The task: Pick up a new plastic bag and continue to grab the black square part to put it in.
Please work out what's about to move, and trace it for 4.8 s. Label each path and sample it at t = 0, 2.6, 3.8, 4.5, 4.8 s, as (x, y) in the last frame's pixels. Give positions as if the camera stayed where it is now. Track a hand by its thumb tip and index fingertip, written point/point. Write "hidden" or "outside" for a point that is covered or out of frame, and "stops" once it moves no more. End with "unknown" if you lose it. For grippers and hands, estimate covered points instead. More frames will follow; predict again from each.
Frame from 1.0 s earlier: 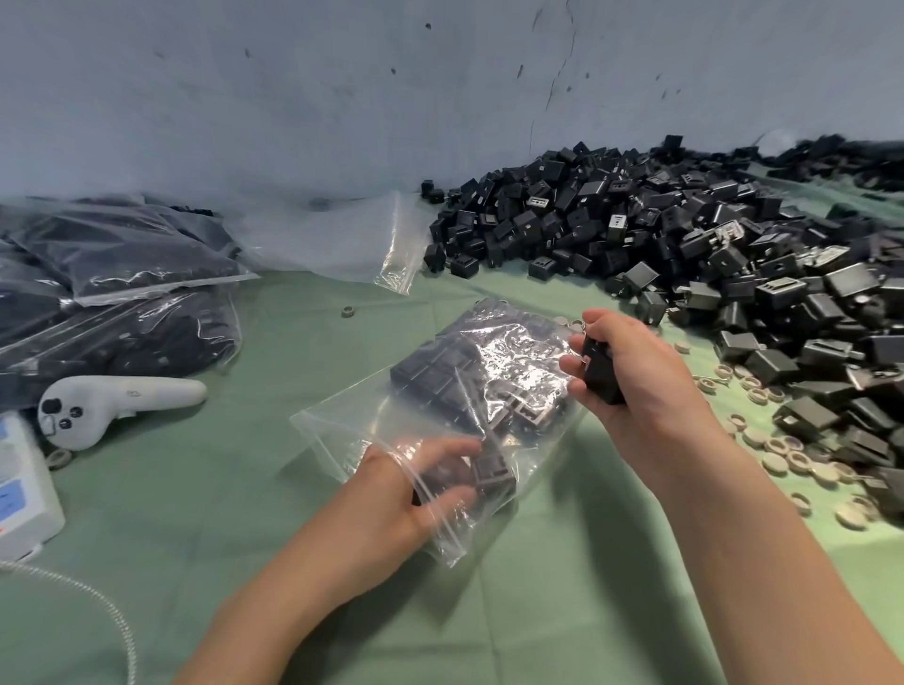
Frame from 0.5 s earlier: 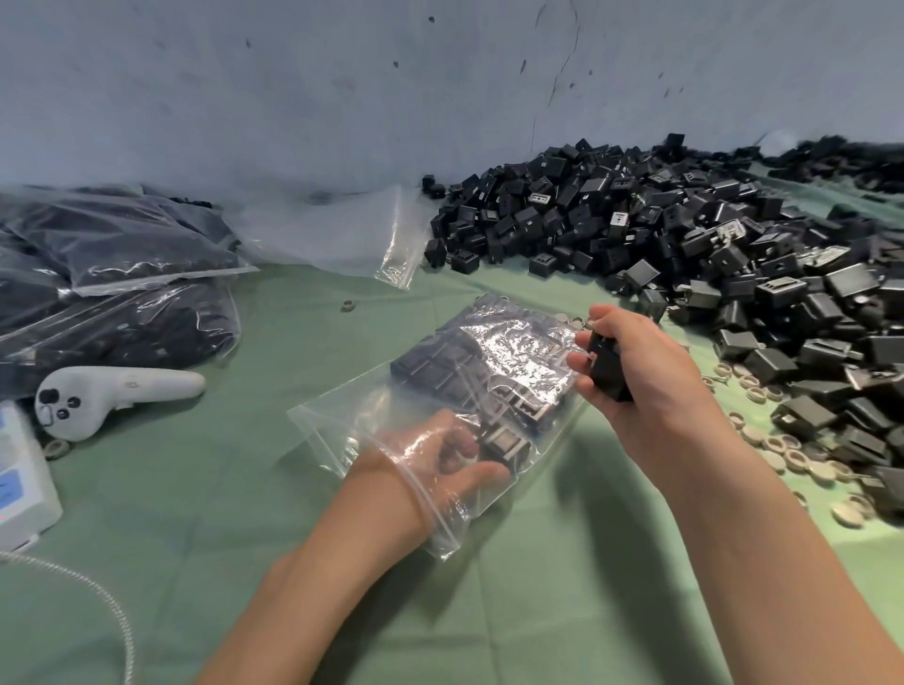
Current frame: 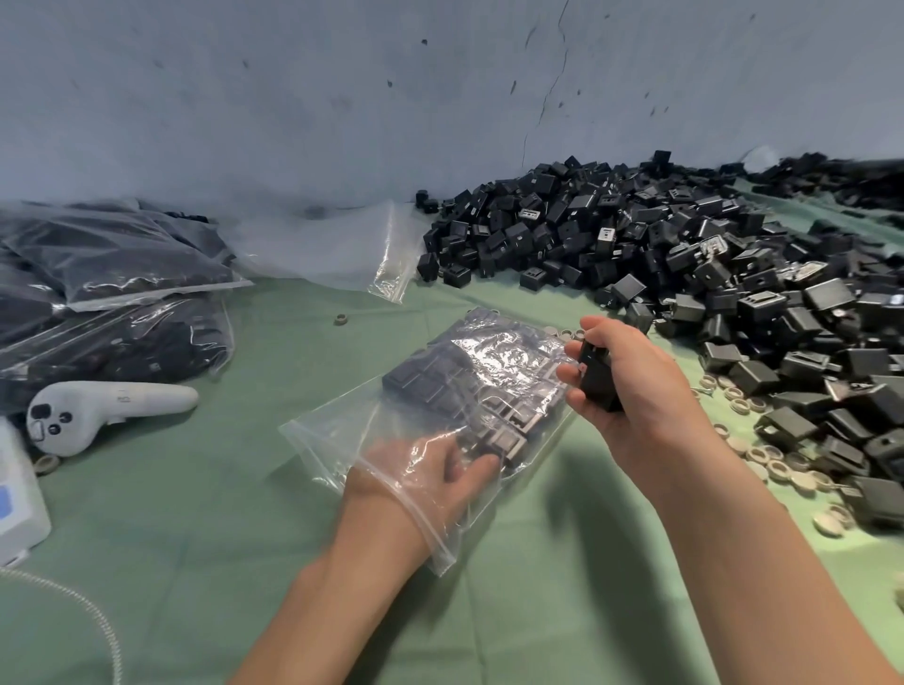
handful of black square parts: (599, 376) (821, 390) (593, 421) (651, 420) (584, 402)
handful of black square parts: hidden hidden (488, 443) (233, 523) (260, 445)
left hand: (498, 457)/(442, 486) (742, 349)/(740, 318) (493, 385)/(518, 377) (234, 463)/(240, 472) (245, 383)/(261, 385)
right hand: (585, 331)/(575, 318) (835, 356)/(837, 355) (596, 388)/(575, 372) (648, 383)/(625, 376) (586, 352)/(575, 350)

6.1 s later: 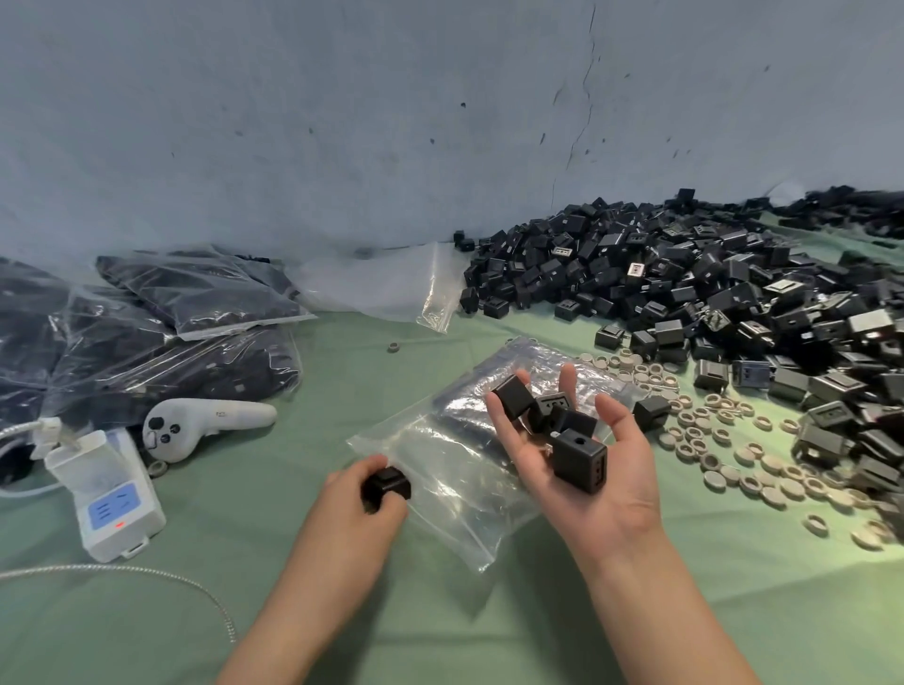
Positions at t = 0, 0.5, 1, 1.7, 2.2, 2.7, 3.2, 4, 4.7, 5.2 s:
handful of black square parts: (561, 431) (572, 423) (578, 420) (564, 404) (531, 434) (554, 451) (588, 443) (609, 439) (612, 453) (590, 458)
black square part: (386, 487) (391, 490) (408, 454) hidden hidden hidden hidden hidden hidden hidden
black square part: (513, 397) (527, 387) (534, 384) (522, 371) (456, 408) (332, 466) (422, 478) hidden hidden hidden
left hand: (393, 495)/(392, 456) (403, 497)/(396, 504) (424, 497)/(425, 487) (431, 459)/(429, 423) (470, 398)/(461, 381) (353, 457)/(339, 432) (411, 496)/(402, 479) (464, 473)/(460, 452) (461, 479)/(459, 441) (354, 497)/(396, 486)
right hand: (585, 387)/(561, 366) (597, 379)/(576, 360) (601, 375)/(580, 355) (584, 359)/(565, 338) (525, 377)/(502, 361) (544, 399)/(530, 379) (579, 390)/(562, 371) (601, 386)/(585, 367) (605, 399)/(587, 378) (581, 404)/(568, 387)

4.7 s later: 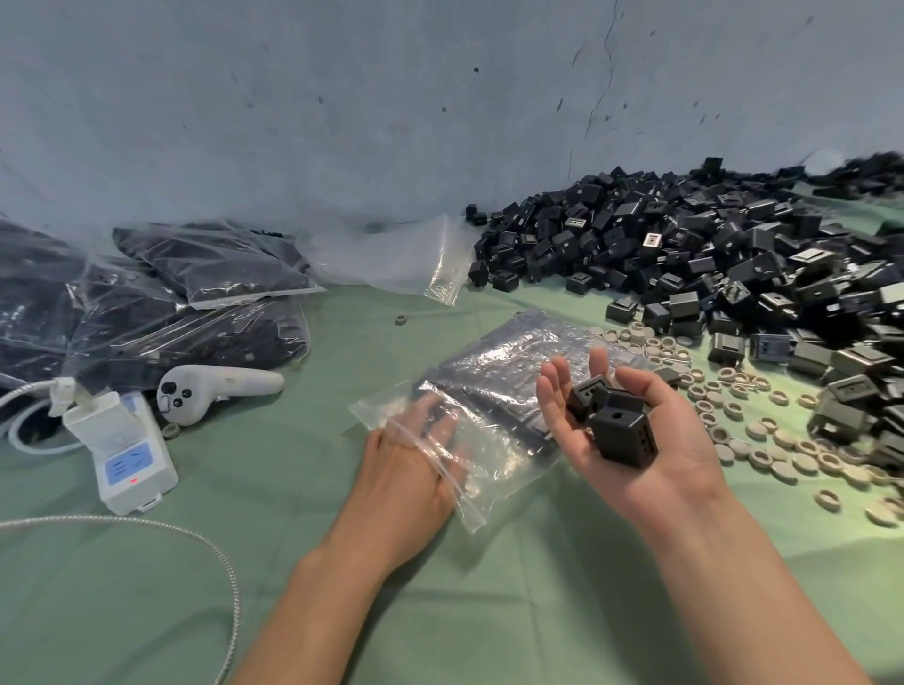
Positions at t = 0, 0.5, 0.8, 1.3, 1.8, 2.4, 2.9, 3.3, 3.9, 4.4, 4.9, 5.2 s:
handful of black square parts: (613, 421) (589, 426) (562, 440) (585, 428) (590, 420) (593, 394) (512, 415) (542, 459) (568, 461) (587, 462) (595, 423) (558, 409)
black square part: hidden hidden (549, 457) (373, 469) (428, 452) hidden hidden hidden hidden hidden hidden hidden
black square part: hidden hidden hidden hidden hidden hidden (495, 392) (387, 443) (441, 477) (442, 466) (454, 456) hidden
left hand: (461, 446)/(461, 410) (352, 458)/(394, 449) (579, 487)/(568, 423) (381, 478)/(374, 456) (449, 463)/(439, 437) (474, 418)/(450, 421) (438, 396)/(450, 406) (390, 435)/(390, 437) (450, 482)/(437, 473) (488, 462)/(477, 417) (497, 443)/(483, 426) (462, 428)/(457, 442)
right hand: (607, 366)/(590, 345) (583, 371)/(569, 353) (533, 379)/(524, 366) (564, 380)/(566, 373) (570, 376)/(570, 366) (583, 358)/(574, 345) (500, 365)/(486, 377) (505, 395)/(494, 399) (570, 428)/(553, 425) (582, 411)/(556, 411) (589, 424)/(571, 381) (551, 380)/(550, 370)

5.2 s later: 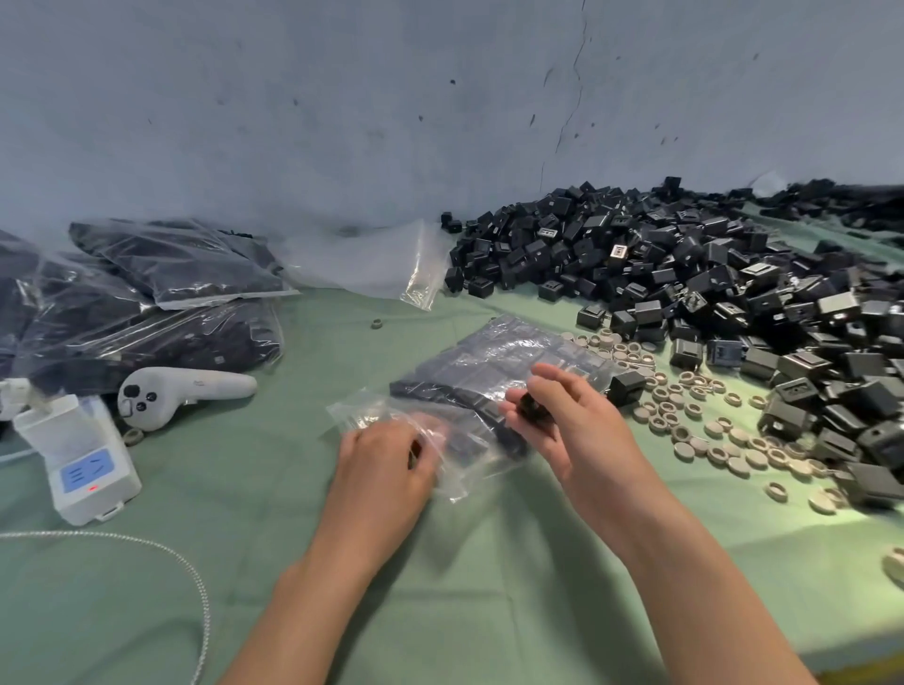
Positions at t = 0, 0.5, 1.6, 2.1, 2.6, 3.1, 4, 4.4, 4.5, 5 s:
handful of black square parts: (534, 410) (442, 428) (420, 480) hidden hidden hidden hidden hidden hidden hidden
black square part: (626, 387) (626, 387) (626, 387) (626, 387) (626, 385) (637, 375) (735, 345) hidden hidden hidden
black square part: hidden hidden hidden hidden hidden hidden (661, 317) (734, 298) (726, 310) (535, 333)
left hand: (441, 429)/(435, 444) (453, 454)/(433, 419) (438, 479)/(453, 503) (441, 473)/(440, 479) (353, 407)/(348, 434) (523, 371)/(525, 323) (687, 327)/(659, 306) (795, 306)/(739, 292) (791, 319)/(734, 298) (582, 311)/(550, 289)
right hand: (527, 381)/(526, 372) (460, 395)/(423, 417) (426, 485)/(443, 490) (432, 472)/(438, 475) (621, 395)/(627, 361) (634, 375)/(632, 351) (748, 343)/(726, 338) unknown

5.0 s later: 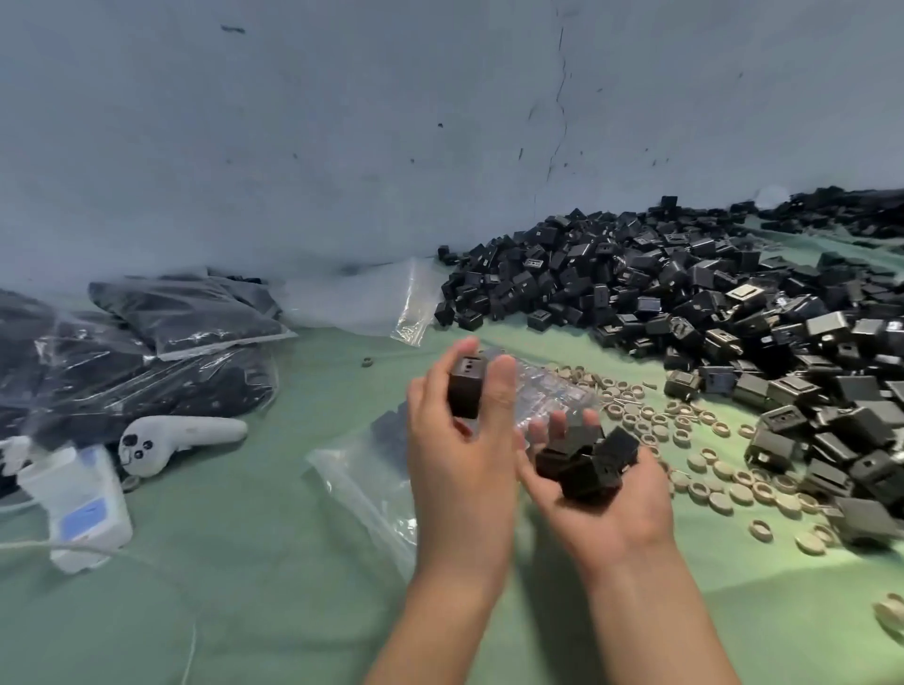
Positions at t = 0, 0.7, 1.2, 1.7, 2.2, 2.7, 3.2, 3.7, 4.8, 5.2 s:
handful of black square parts: (586, 460) (562, 490) (556, 488) (554, 487) (543, 483) (469, 523) (504, 497) (517, 499) (529, 486) (520, 488)
black square part: (468, 384) (329, 501) (334, 506) hidden hidden hidden hidden hidden hidden hidden
black square part: hidden hidden hidden hidden hidden (453, 483) (305, 518) (344, 489) hidden hidden
left hand: (508, 363)/(484, 339) (310, 499)/(321, 491) (321, 508)/(323, 512) (370, 501)/(369, 461) (327, 498)/(349, 493) (471, 490)/(463, 459) (293, 496)/(298, 492) (352, 499)/(342, 469) (368, 499)/(364, 449) (340, 477)/(363, 467)
right hand: (602, 428)/(599, 415) (569, 453)/(550, 440) (559, 453)/(542, 434) (558, 449)/(539, 434) (539, 444)/(522, 427) (435, 433)/(426, 453) (484, 439)/(474, 437) (499, 445)/(493, 440) (516, 440)/(505, 430) (507, 435)/(497, 434)

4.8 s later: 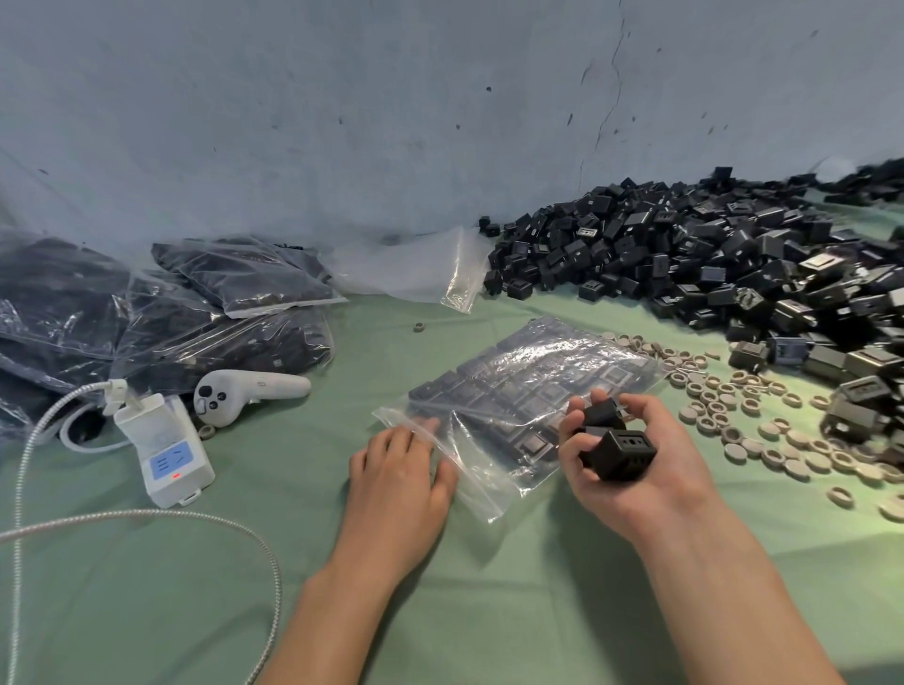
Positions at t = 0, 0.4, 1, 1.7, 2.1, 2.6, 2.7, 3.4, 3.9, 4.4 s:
handful of black square parts: (613, 441) (602, 443) (577, 445) (604, 442) (608, 436) (547, 423) hidden hidden hidden (583, 401)
black square part: hidden hidden (402, 453) (437, 459) (439, 450) hidden hidden hidden hidden hidden
black square part: hidden hidden hidden hidden hidden (538, 403) (522, 421) (397, 467) (459, 481) hidden
left hand: (442, 451)/(435, 405) (436, 421)/(456, 413) (395, 431)/(407, 419) (460, 461)/(450, 441) (462, 439)/(446, 439) (524, 439)/(520, 388) (554, 470)/(542, 401) (409, 467)/(396, 454) (468, 488)/(472, 470) (436, 445)/(433, 454)
right hand: (602, 395)/(586, 387) (589, 392)/(579, 390) (566, 401)/(562, 399) (596, 404)/(590, 402) (613, 385)/(579, 401) (550, 357)/(518, 410) (524, 374)/(510, 437) (549, 408)/(543, 371) (579, 435)/(587, 365) (550, 393)/(556, 374)

